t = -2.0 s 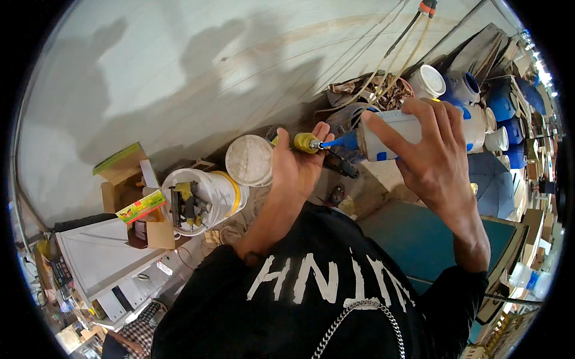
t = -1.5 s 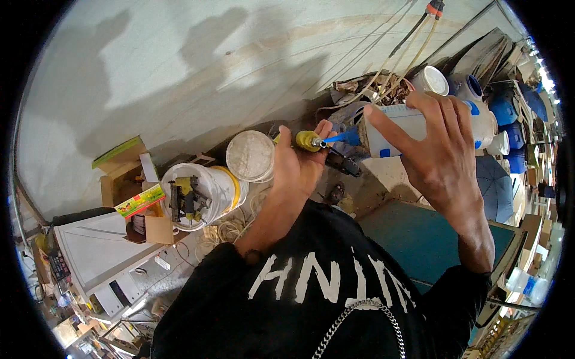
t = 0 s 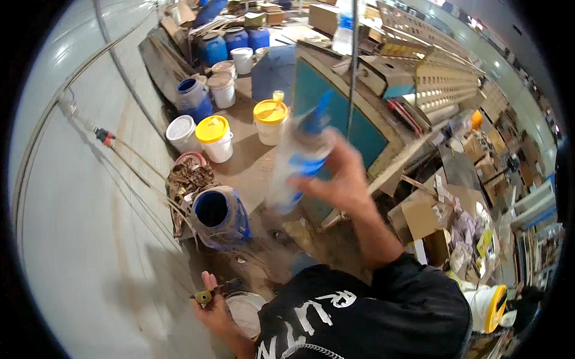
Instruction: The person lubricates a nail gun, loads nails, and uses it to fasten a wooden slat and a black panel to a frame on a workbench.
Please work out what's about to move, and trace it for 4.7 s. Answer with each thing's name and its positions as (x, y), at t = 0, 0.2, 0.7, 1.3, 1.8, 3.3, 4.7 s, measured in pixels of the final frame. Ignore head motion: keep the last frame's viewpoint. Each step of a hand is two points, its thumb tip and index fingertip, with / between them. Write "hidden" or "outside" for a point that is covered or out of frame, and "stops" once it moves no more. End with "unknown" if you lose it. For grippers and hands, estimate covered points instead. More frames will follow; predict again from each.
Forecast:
yellow and black nail gun: (208, 295) (217, 292) (222, 291) (241, 275) (240, 282) (291, 278) (296, 245)
white oil bottle with blue nozzle: (301, 162) (405, 97) (406, 49) (399, 48) (402, 47) hidden (406, 44)
left hand: (193, 294)/(198, 280) (198, 291)/(211, 277) (198, 292)/(215, 275) (219, 275)/(233, 259) (216, 283)/(228, 268) (290, 328)/(291, 315) (338, 337)/(339, 338)
right hand: (287, 191)/(293, 138) (404, 88)/(417, 77) (400, 37)/(421, 40) (395, 44)/(409, 42) (392, 54)/(413, 46) (300, 266)/(294, 259) (308, 245)/(309, 238)

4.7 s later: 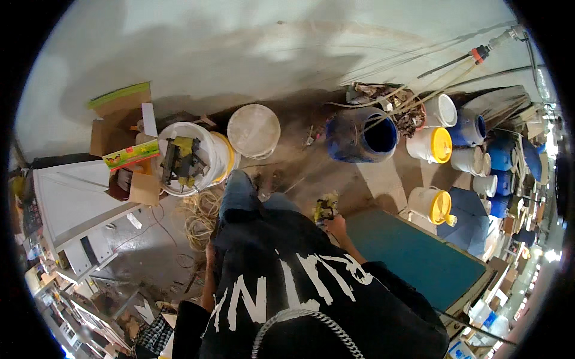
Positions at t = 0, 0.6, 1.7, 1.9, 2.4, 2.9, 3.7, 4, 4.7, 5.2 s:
yellow and black nail gun: (325, 209) hidden hidden (145, 242) (120, 315) (105, 311) (88, 309) (79, 312) (55, 283) (47, 281)
left hand: (216, 235)/(213, 233) (221, 222)/(220, 222) (192, 294)/(195, 289) (191, 302)/(195, 297) (136, 317)/(140, 310) (104, 313)/(104, 309) (88, 315)/(86, 313) (80, 319)/(78, 316) (56, 289)/(54, 287) (50, 286)/(47, 281)
right hand: (324, 222)/(329, 223) (338, 198)/(343, 196) (187, 207)/(183, 198) (148, 242)/(143, 234) (115, 313)/(112, 307) (107, 311)/(103, 305) (87, 299)/(90, 298) (79, 303)/(84, 310) (55, 278)/(57, 282) (47, 278)/(48, 280)

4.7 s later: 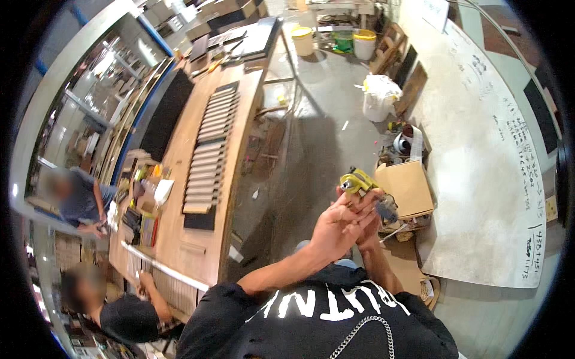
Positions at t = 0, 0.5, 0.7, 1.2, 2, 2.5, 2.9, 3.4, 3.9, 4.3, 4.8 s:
yellow and black nail gun: (367, 189) (366, 77) (355, 55) (376, 68) (326, 24) (329, 8) (338, 5) (347, 17) (365, 33) stops
beige air hose with metal coupler: (274, 109) (274, 109) (274, 109) (265, 84) (291, 39) (316, 27) (325, 23) (332, 25) (329, 49) (326, 43) (329, 44)
left hand: (351, 216)/(360, 194) (349, 85)/(364, 73) (341, 67)/(349, 55) (249, 79)/(244, 85) (290, 25)/(293, 28) (320, 18)/(318, 22) (330, 20)/(327, 24) (339, 27)/(335, 34) (311, 80)/(309, 88) (295, 100)/(297, 107) (293, 118)/(297, 126)
right hand: (376, 198)/(355, 181) (370, 79)/(360, 69) (358, 51)/(350, 48) (374, 63)/(373, 66) (329, 21)/(331, 23) (333, 6)/(333, 9) (338, 4)/(340, 7) (349, 15)/(347, 17) (366, 30)/(365, 30) stops

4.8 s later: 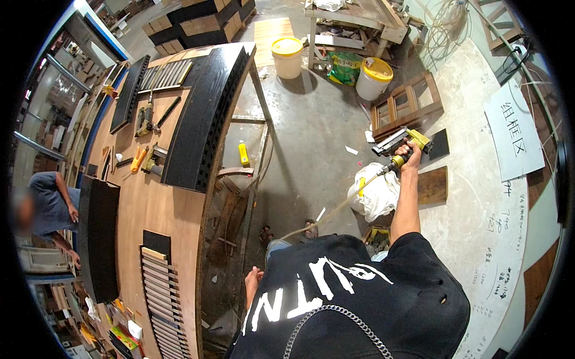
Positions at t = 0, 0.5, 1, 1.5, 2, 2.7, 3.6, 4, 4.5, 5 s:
yellow and black nail gun: (404, 145) (405, 147) (409, 155) (435, 180) (440, 188) (453, 200) (474, 226) (490, 270) (495, 274) (496, 240)
beige air hose with metal coupler: (331, 211) (330, 209) (344, 204) (343, 198) (347, 202) (354, 205) (377, 217) (402, 238) (404, 250) (384, 237)
left hand: (254, 266)/(259, 270) (254, 263)/(259, 267) (251, 261)/(257, 263) (245, 257)/(251, 260) (249, 257)/(254, 260) (248, 255)/(252, 257) (248, 240)/(254, 245) (251, 229)/(255, 235) (261, 232)/(263, 238) (423, 262)/(488, 325)
right hand: (408, 141)/(406, 139) (408, 143)/(406, 141) (411, 151)/(409, 149) (437, 176)/(439, 175) (442, 183)/(444, 181) (455, 195)/(458, 195) (479, 222)/(475, 224) (494, 267)/(492, 270) (498, 268)/(499, 269) (499, 237)/(500, 238)

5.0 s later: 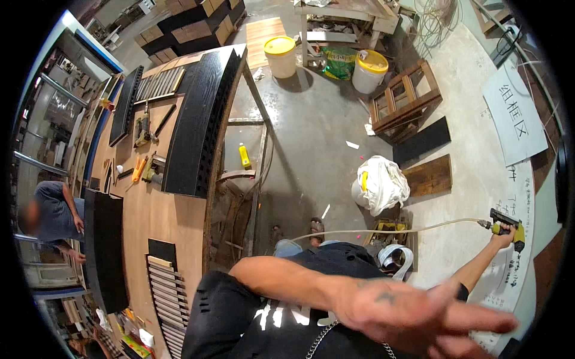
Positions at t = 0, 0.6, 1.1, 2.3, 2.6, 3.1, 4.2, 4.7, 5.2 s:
yellow and black nail gun: (508, 228) (489, 194) (461, 138) (445, 48) (456, 50) (457, 51) (460, 57) (445, 52) (379, 37)
beige air hose with metal coupler: (395, 232) (391, 210) (383, 175) (396, 67) (400, 67) (398, 67) (402, 69) (407, 64) hidden
left hand: (414, 263)/(492, 327) (427, 180)/(502, 270) (303, 153)/(295, 147) (326, 78)/(318, 82) (321, 79)/(314, 83) (328, 72)/(321, 75) (327, 70)/(320, 74) (352, 53)/(347, 55) (377, 48)/(374, 42)
right hand: (511, 224)/(512, 225) (489, 191)/(492, 187) (461, 131)/(461, 134) (445, 45)/(445, 47) (457, 47)/(457, 49) (459, 48)/(459, 50) (463, 55)/(463, 56) (447, 49)/(447, 51) (381, 35)/(381, 35)

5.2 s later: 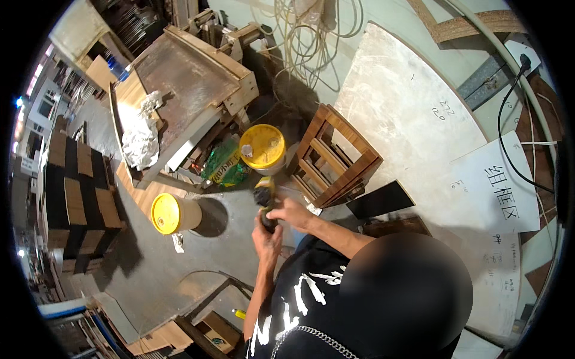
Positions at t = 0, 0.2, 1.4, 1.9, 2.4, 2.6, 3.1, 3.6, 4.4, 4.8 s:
yellow and black nail gun: (265, 201) (247, 206) hidden hidden (214, 216) (214, 213) (235, 157) (318, 92) (405, 35) (401, 32)
left hand: (278, 224)/(265, 213) (256, 223)/(250, 218) unknown
right hand: (271, 210)/(266, 199) (296, 150)/(294, 141) (390, 85)/(395, 92) (385, 82)/(390, 90) (384, 80)/(390, 88) (385, 83)/(389, 88) (289, 117)/(291, 123) (310, 89)/(311, 89) (396, 16)/(402, 26) (393, 15)/(399, 24)

